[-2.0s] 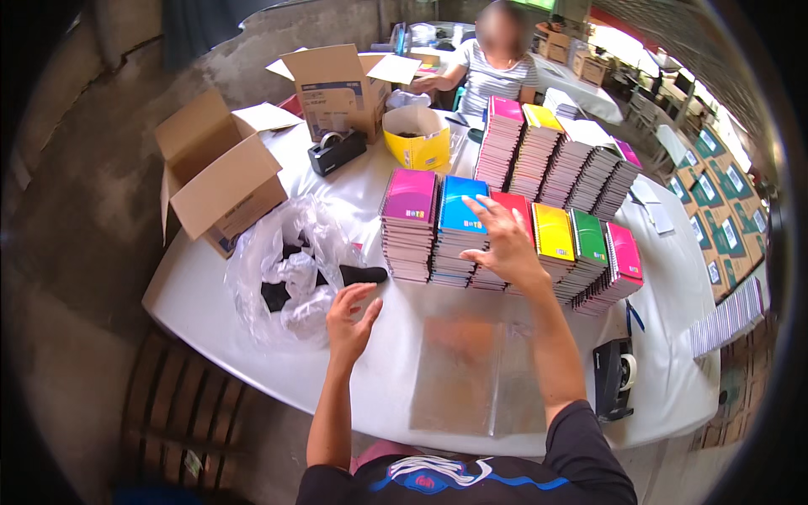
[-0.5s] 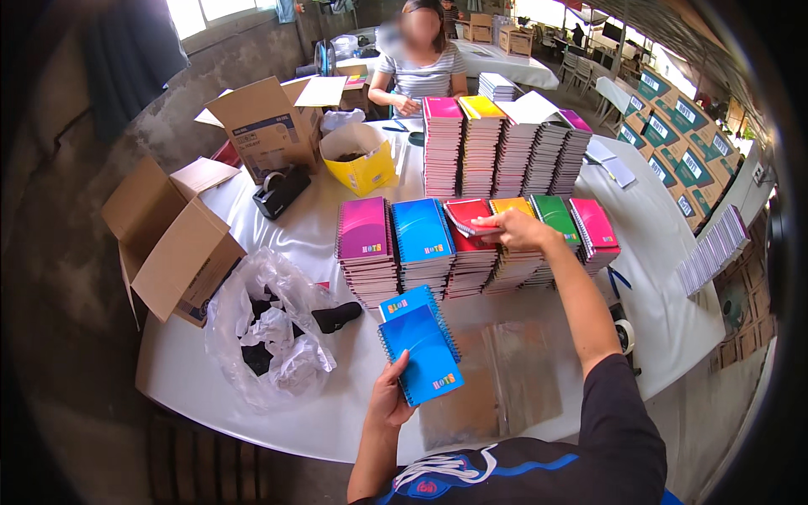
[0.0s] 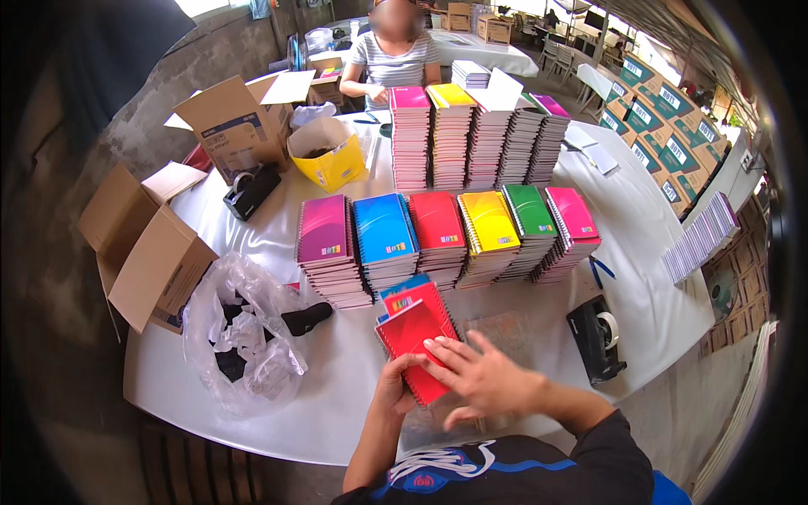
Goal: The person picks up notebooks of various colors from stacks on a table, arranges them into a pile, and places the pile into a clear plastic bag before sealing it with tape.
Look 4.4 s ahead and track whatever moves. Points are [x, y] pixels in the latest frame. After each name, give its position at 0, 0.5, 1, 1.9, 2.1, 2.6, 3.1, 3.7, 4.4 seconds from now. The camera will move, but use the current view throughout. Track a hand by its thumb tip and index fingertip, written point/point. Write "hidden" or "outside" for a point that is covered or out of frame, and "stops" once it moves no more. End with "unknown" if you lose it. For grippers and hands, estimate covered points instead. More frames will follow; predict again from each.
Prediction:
bundle of spiral notebooks with blue cover: [414, 338] [436, 344] [445, 337] [457, 339] [428, 343] [340, 377] [331, 363] [430, 409] [466, 394]
red spiral notebooks: [420, 341] [440, 349] [439, 328] [454, 331] hidden hidden hidden hidden hidden
yellow spiral notebooks: [487, 221] [484, 219] [451, 343] [471, 346] [430, 358] [323, 393] [304, 383] hidden hidden
pink spiral notebooks: [572, 215] [572, 215] [572, 215] [580, 186] [431, 340] [354, 375] [343, 360] hidden hidden
purple spiral notebooks: [323, 229] [323, 229] [323, 229] [323, 229] [323, 229] [328, 231] [301, 247] [428, 415] hidden
left hand: [411, 353]/[427, 337] [430, 356]/[442, 340] [425, 354]/[450, 329] [448, 351]/[465, 324] [404, 362]/[433, 332] [328, 397]/[340, 367] [310, 377]/[328, 348] [393, 385]/[399, 362] [476, 418]/[429, 374]
right hand: [446, 406]/[426, 363] [513, 236]/[483, 218] [466, 391]/[446, 359] [605, 222]/[604, 198] [467, 376]/[451, 355] [340, 263]/[324, 226] [344, 254]/[313, 239] [450, 432]/[435, 421] [473, 422]/[479, 353]

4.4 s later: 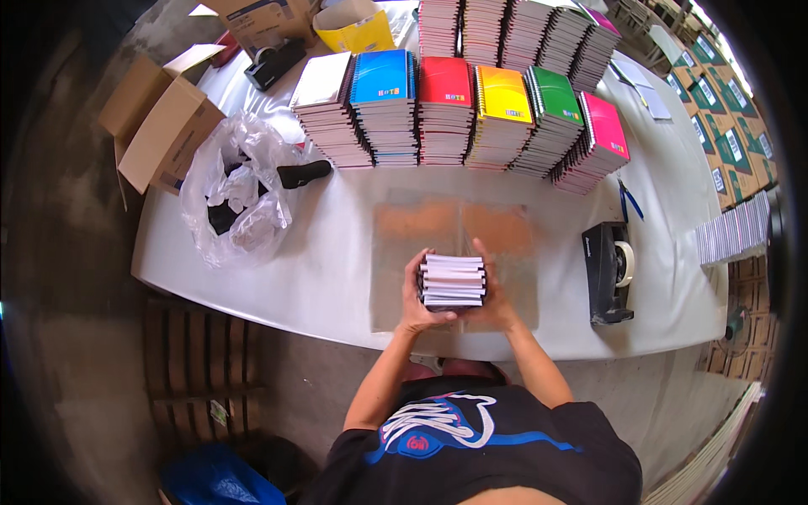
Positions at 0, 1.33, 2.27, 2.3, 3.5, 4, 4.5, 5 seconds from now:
bundle of spiral notebooks with blue cover: [452, 282] [455, 263] [453, 260] [454, 261] [450, 245] [447, 260] [449, 262] [456, 265]
clear plastic bag: [454, 263] [454, 266] [446, 267] [447, 267] [452, 262] [446, 268] [448, 271] [469, 270]
left hand: [456, 312]/[417, 248] [420, 281]/[391, 255] [382, 267]/[378, 261] [382, 266]/[378, 261] [466, 296]/[454, 223] [435, 217]/[436, 193] [450, 288]/[451, 247] [452, 288]/[452, 245]
right hand: [452, 317]/[478, 240] [463, 261]/[463, 256] [462, 262]/[461, 251] [462, 262]/[461, 251] [456, 263]/[483, 230] [452, 261]/[478, 230] [457, 259]/[478, 236] [502, 281]/[528, 263]

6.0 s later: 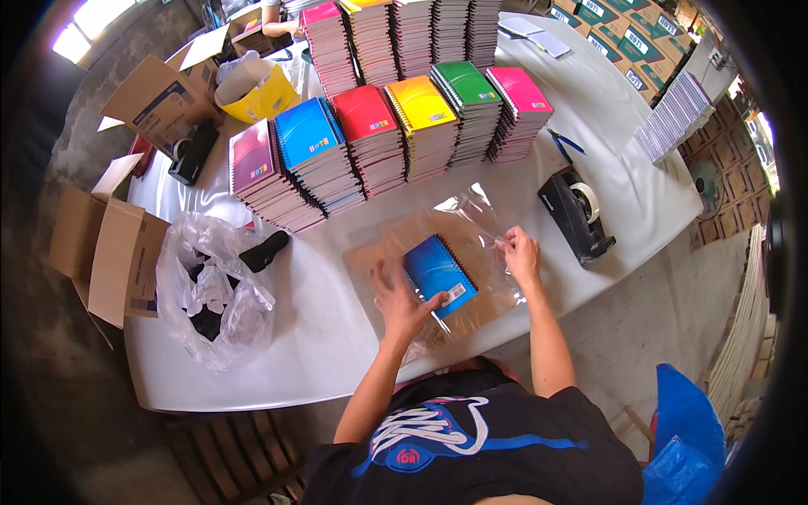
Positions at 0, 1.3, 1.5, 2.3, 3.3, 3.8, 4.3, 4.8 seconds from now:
bundle of spiral notebooks with blue cover: [438, 275] [442, 322] [424, 302] [424, 270] [431, 275] [422, 277] [413, 260] [434, 272]
clear plastic bag: [454, 265] [451, 296] [454, 288] [432, 276] [438, 278] [424, 272] [431, 273] [438, 274]
left hand: [440, 293]/[396, 256] [454, 347]/[397, 252] [422, 318]/[395, 271] [437, 289]/[436, 251] [434, 292]/[434, 259] [432, 287]/[416, 256] [437, 293]/[422, 250] [460, 305]/[409, 239]
right hand: [498, 242]/[506, 236] [477, 252]/[425, 259] [483, 260]/[461, 239] [452, 290]/[445, 263] [440, 257]/[401, 244] [439, 270]/[433, 267] [432, 279]/[425, 273] [443, 276]/[437, 272]

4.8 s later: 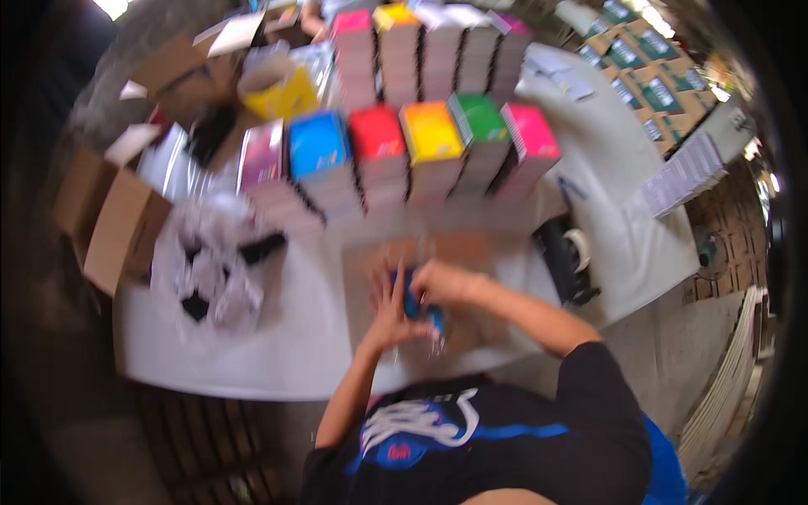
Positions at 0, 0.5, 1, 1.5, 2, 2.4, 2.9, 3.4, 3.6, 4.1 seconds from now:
clear plastic bag: [420, 303] [414, 314] [414, 314] [410, 310] [403, 311] [405, 309] [411, 306] [422, 306] [416, 304] [417, 290]
left hand: [436, 336]/[398, 265] [430, 334]/[417, 288] [415, 317]/[384, 275] [406, 318]/[402, 288] [400, 319]/[395, 284] [401, 319]/[396, 283] [410, 318]/[406, 282] [422, 315]/[386, 271] [432, 339]/[358, 294] [429, 329]/[364, 288]
right hand: [425, 306]/[419, 301] [424, 306]/[419, 303] [421, 311]/[392, 284] [420, 346]/[390, 303] [587, 284]/[585, 287] [595, 305]/[588, 307] [450, 317]/[445, 259] [426, 307]/[442, 264] [418, 322]/[436, 263] [418, 308]/[420, 275]

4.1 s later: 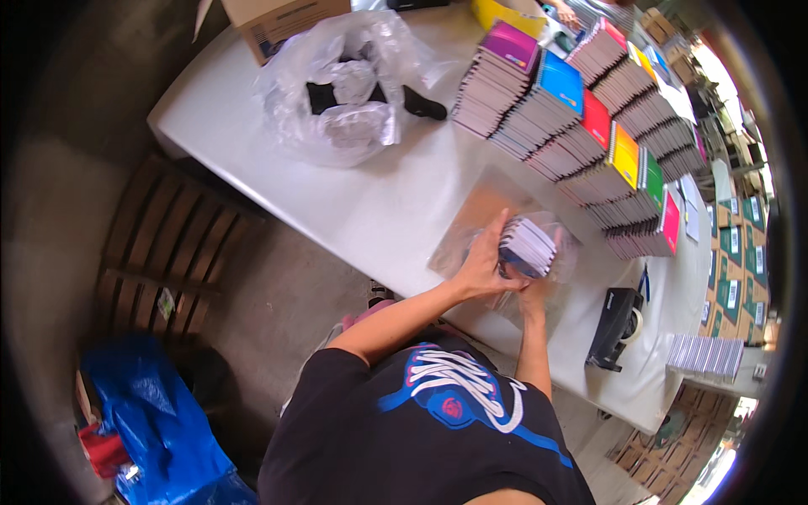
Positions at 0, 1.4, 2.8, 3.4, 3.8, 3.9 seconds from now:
bundle of spiral notebooks with blue cover: [526, 247] [519, 259] [522, 254] [515, 256] [512, 255] [509, 255]
clear plastic bag: [529, 250] [518, 267] [519, 259] [512, 261] [511, 256] [507, 256]
left hand: [522, 287]/[505, 211] [479, 271]/[521, 263] [471, 258]/[509, 253] [468, 271]/[526, 268] [526, 228]/[538, 232] [535, 207]/[552, 210]
right hand: [508, 265]/[529, 242] [513, 294]/[555, 271] [520, 296]/[567, 277] [510, 284]/[515, 262] stops

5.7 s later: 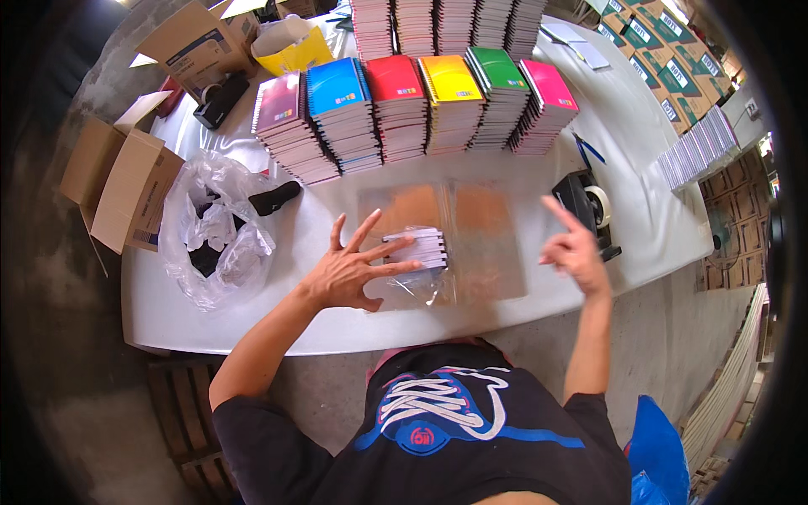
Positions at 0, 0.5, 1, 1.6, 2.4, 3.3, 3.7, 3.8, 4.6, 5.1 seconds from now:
bundle of spiral notebooks with blue cover: [415, 251] [423, 251] [416, 248] [416, 250] [418, 261] [409, 252] [409, 255] [412, 255] [429, 264] [416, 272]
clear plastic bag: [418, 258] [423, 258] [418, 251] [416, 250] [420, 264] [410, 255] [410, 257] [412, 257] [429, 265] [424, 276]
left hand: [374, 308]/[417, 267] [381, 308]/[427, 266] [419, 256]/[412, 227] [407, 203]/[420, 188] [414, 266]/[418, 241] [399, 274]/[410, 268] [400, 276]/[409, 269] [403, 277]/[408, 270] [417, 286]/[426, 247] [393, 299]/[383, 248]
right hand: [544, 244]/[546, 211] [441, 241]/[436, 178] [435, 266]/[433, 241] [425, 247]/[424, 214] [433, 253]/[430, 248] [612, 238]/[609, 256] [624, 276]/[617, 279] [601, 270]/[592, 272] [424, 284]/[427, 302] [417, 302]/[426, 238]

